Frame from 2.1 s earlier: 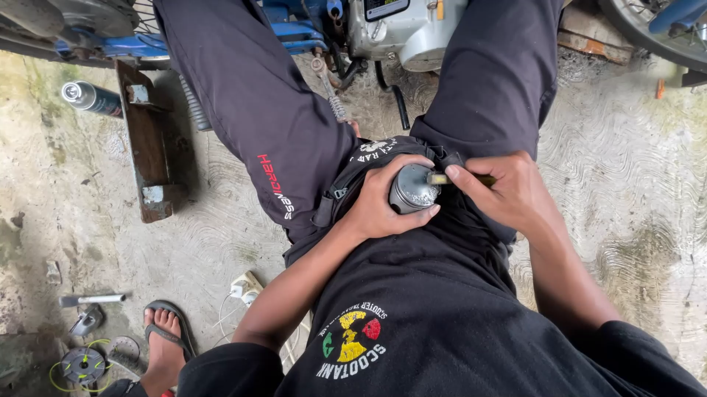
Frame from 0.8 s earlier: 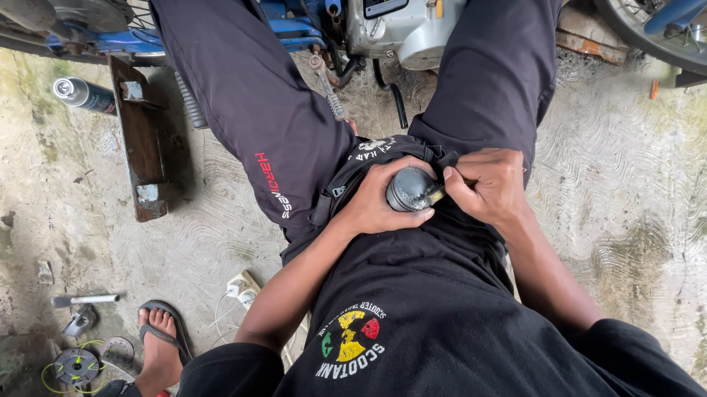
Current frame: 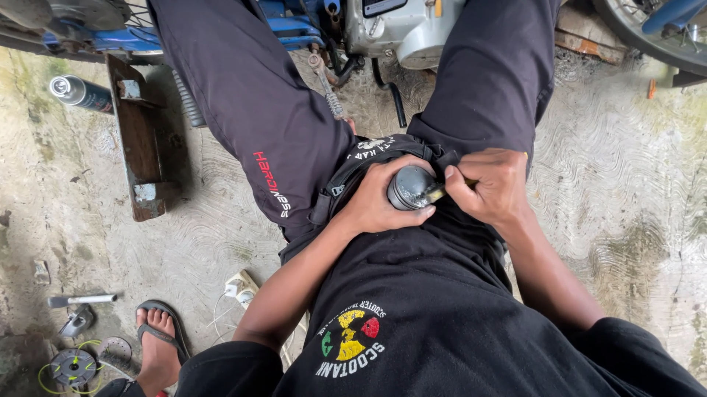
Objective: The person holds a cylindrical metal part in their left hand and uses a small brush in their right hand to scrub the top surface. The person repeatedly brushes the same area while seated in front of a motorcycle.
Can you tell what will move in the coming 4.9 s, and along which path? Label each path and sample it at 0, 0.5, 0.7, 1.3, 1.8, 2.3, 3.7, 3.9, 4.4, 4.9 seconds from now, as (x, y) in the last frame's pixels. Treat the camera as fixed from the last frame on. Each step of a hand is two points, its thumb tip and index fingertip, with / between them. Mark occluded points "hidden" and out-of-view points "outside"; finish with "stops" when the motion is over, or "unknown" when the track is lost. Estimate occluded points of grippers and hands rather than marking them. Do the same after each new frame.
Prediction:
small yellow-handled wire brush: (440, 193) (428, 204) (443, 189) (427, 200) (422, 203) (424, 202) (429, 199) (443, 189) (439, 192) (429, 207)
right hand: (448, 157)/(478, 195) (437, 169)/(469, 203) (456, 156)/(482, 195) (433, 169)/(467, 199) (430, 168)/(462, 201) (431, 167)/(464, 199) (436, 165)/(470, 198) (453, 158)/(479, 195) (448, 158)/(477, 194) (431, 171)/(465, 201)

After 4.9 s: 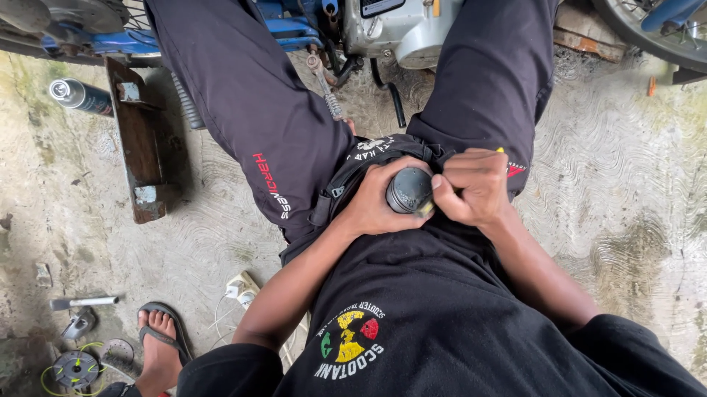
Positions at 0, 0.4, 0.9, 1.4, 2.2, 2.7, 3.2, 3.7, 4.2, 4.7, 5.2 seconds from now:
small yellow-handled wire brush: (428, 207) (432, 201) (433, 206) (434, 203) (439, 198) (439, 200) (443, 197) (437, 202) (426, 210) (418, 211) (411, 217)
left hand: (430, 211)/(432, 174) (428, 215)/(431, 182) (425, 218)/(430, 185) (425, 215)/(430, 184) (428, 218)/(431, 187) (427, 220)/(432, 189) (427, 218)/(433, 190) (428, 219)/(432, 189) (428, 218)/(431, 186) stops
right hand: (429, 170)/(464, 200) (434, 164)/(469, 194) (433, 166)/(469, 196) (433, 163)/(468, 194) (440, 158)/(474, 188) (439, 161)/(473, 191) (445, 159)/(480, 189) (440, 161)/(475, 194) (431, 173)/(468, 201) (421, 172)/(458, 202) (416, 175)/(448, 207)

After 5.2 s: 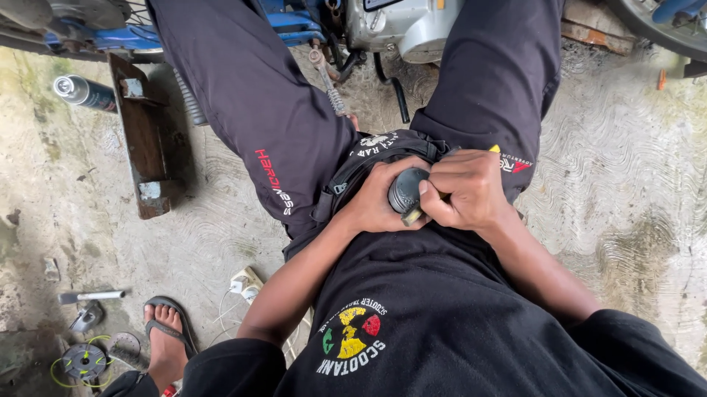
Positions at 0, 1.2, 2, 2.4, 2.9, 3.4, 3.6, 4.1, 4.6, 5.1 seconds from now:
cylindrical metal piston: (405, 191) (413, 192) (400, 180) (397, 177) (393, 174) (395, 176) (395, 174) (395, 175) (395, 172) (412, 177)
small yellow-handled wire brush: (414, 215) (445, 186) (420, 160) (417, 158) (419, 158) (418, 156) (424, 166) (420, 157) (425, 159) (452, 162)
left hand: (430, 214)/(433, 180) (434, 213)/(438, 180) (401, 168)/(419, 154) (401, 167)/(413, 146) (397, 157)/(410, 141) (398, 161)/(407, 142) (393, 155)/(408, 141) (395, 156)/(407, 143) (397, 158)/(406, 140) (440, 190)/(422, 143)
right hand: (420, 173)/(452, 205) (460, 150)/(484, 188) (440, 158)/(440, 186) (435, 162)/(439, 196) (435, 160)/(435, 198) (435, 161)/(436, 198) (442, 171)/(442, 208) (437, 159)/(439, 196) (440, 159)/(447, 196) (470, 163)/(486, 197)

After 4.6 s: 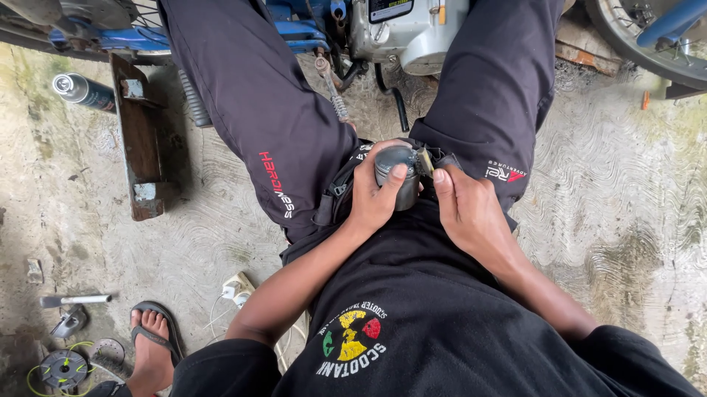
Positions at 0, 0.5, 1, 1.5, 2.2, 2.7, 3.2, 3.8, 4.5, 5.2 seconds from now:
cylindrical metal piston: (399, 176) (415, 181) stops
small yellow-handled wire brush: (428, 164) (454, 168) (438, 180) (440, 173) (439, 186) (432, 184) (438, 183) (439, 190) (440, 189) (426, 192)
left hand: (401, 162)/(410, 146) (443, 194)/(426, 149) (440, 195)/(416, 153) (441, 190)/(417, 152) (441, 193)/(419, 150) (439, 190)/(419, 150) (439, 196)/(420, 149) stops
right hand: (442, 165)/(448, 201) (471, 169)/(486, 202) (453, 176)/(479, 214) (452, 175)/(476, 208) (451, 188)/(474, 221) (444, 173)/(470, 212) (451, 165)/(482, 202) (451, 168)/(484, 207) (454, 168)/(483, 205) (442, 165)/(474, 204)

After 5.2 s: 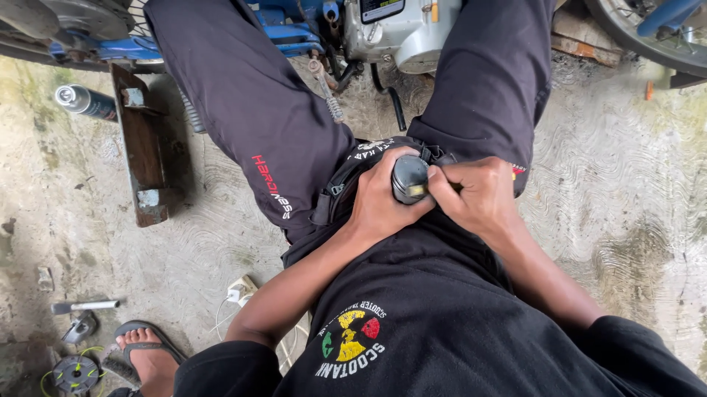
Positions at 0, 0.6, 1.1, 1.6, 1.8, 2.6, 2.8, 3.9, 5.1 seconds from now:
small yellow-handled wire brush: (420, 190) (436, 188) (439, 190) (441, 183) (417, 190) (419, 191) (429, 187) (426, 187) (436, 173)
right hand: (435, 162)/(468, 200) (450, 159)/(475, 203) (452, 166)/(479, 204) (455, 163)/(483, 198) (431, 162)/(458, 201) (434, 162)/(464, 200) (444, 160)/(471, 200) (442, 158)/(466, 201) (449, 145)/(476, 189)

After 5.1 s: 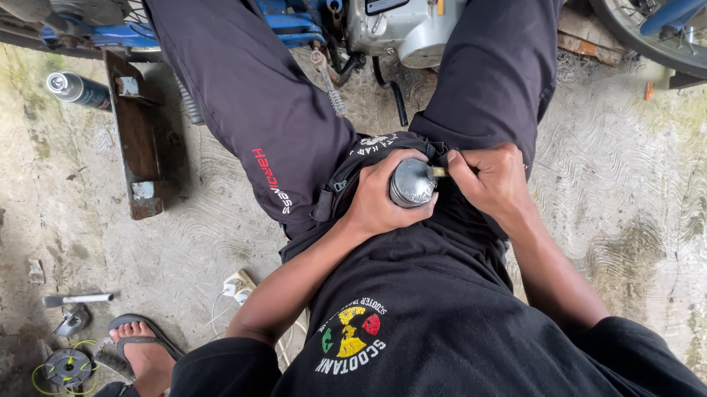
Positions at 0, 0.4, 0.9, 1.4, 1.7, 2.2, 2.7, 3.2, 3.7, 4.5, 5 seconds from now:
cylindrical metal piston: (411, 183) (410, 182) (410, 196) stops
small yellow-handled wire brush: (441, 172) (441, 175) (444, 195) (441, 210) (444, 207) (441, 214) (439, 220) (440, 226) (441, 220) (443, 214) (446, 202)
left hand: (435, 196)/(427, 153) (433, 197)/(430, 159) (428, 219)/(437, 190) (426, 222)/(437, 196) stops
right hand: (455, 144)/(480, 189) (450, 144)/(480, 185) (444, 160)/(480, 190) (441, 174)/(476, 198) (444, 171)/(477, 196) (440, 176)/(474, 199) (435, 182)/(469, 202) (436, 190)/(472, 208) (440, 182)/(475, 202) (441, 177)/(475, 197) (445, 167)/(478, 188)

